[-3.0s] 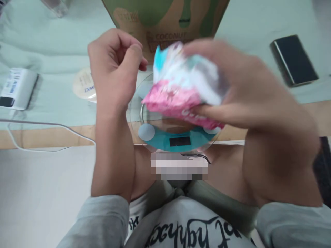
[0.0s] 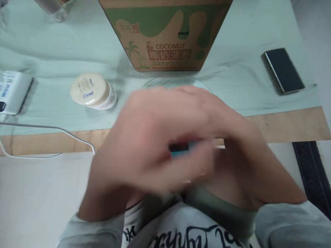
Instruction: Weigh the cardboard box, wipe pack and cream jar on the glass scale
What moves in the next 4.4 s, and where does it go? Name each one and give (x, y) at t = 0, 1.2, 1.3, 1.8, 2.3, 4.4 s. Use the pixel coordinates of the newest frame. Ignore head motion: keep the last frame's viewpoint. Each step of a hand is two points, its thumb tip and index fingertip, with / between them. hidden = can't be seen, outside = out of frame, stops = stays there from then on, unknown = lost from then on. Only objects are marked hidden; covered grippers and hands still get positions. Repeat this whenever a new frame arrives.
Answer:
Dove cream jar: (94, 92) (94, 92) (100, 94) (85, 68) (182, 103) (86, 69)
left hand: (190, 134)/(203, 148) (92, 74)/(68, 63) (100, 82)/(74, 69) (116, 84)/(70, 36) (194, 124)/(191, 78) (108, 89)/(69, 59)
right hand: (166, 126)/(161, 101) (183, 106)/(189, 67) (171, 131)/(164, 95) (171, 137)/(165, 100) (187, 125)/(176, 90) (191, 90)/(187, 86)

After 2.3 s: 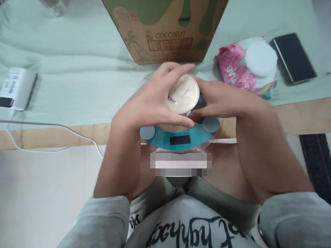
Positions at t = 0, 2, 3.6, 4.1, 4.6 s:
cardboard coconut box: (167, 29) (167, 29) hidden hidden (167, 21)
Dove cream jar: (183, 95) (88, 65) (87, 74) stops
left hand: (195, 115)/(192, 68) (109, 82)/(68, 51) unknown
right hand: (189, 117)/(177, 82) (192, 83)/(188, 79) unknown

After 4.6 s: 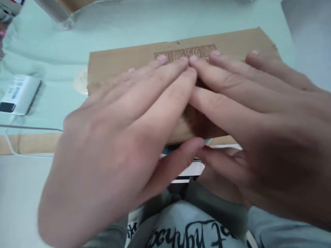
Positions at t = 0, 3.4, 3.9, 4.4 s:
pink wipe pack: (233, 91) (233, 91) (235, 85) (171, 91)
left hand: (210, 128)/(182, 71) (155, 74)/(149, 81) (158, 74)/(150, 81) (121, 54)/(128, 69)
right hand: (210, 145)/(187, 98) (235, 66)/(263, 33) (233, 92)/(262, 57) (189, 103)/(201, 49)

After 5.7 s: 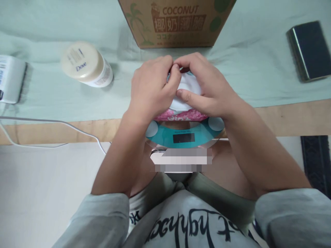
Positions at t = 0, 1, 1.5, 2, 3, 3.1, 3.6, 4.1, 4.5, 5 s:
pink wipe pack: (181, 98) (171, 96) (215, 79) (269, 58) stops
Dove cream jar: (87, 64) (87, 64) hidden hidden (88, 64) (87, 62) (114, 49) (191, 87) (187, 87) (187, 86)
left hand: (172, 68)/(168, 81) (144, 19)/(152, 45) (120, 21)/(144, 40) (111, 17)/(132, 33) (86, 53)/(54, 44) (93, 57)/(57, 49) (139, 79)/(91, 21) (186, 124)/(183, 46) (154, 75)/(147, 90) (202, 110)/(184, 68)
right hand: (174, 94)/(168, 70) (175, 112)/(161, 72) unknown

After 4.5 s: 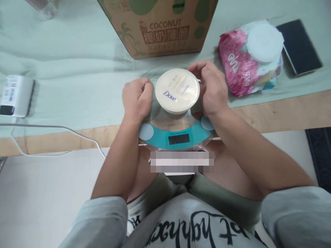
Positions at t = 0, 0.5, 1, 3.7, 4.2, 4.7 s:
Dove cream jar: (177, 92) (177, 91) (134, 60) (112, 77) stops
left hand: (147, 82)/(141, 96) (188, 113)/(170, 76) (154, 87)/(112, 37) (56, 34)/(102, 50) unknown

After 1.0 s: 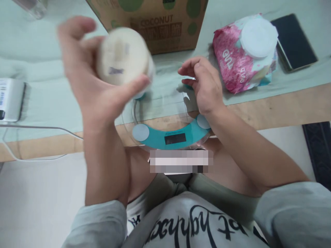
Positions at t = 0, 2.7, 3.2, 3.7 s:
cardboard coconut box: (158, 22) (151, 23) (148, 18) hidden
Dove cream jar: (125, 59) (102, 78) stops
left hand: (146, 87)/(100, 35) (35, 33)/(89, 49) unknown

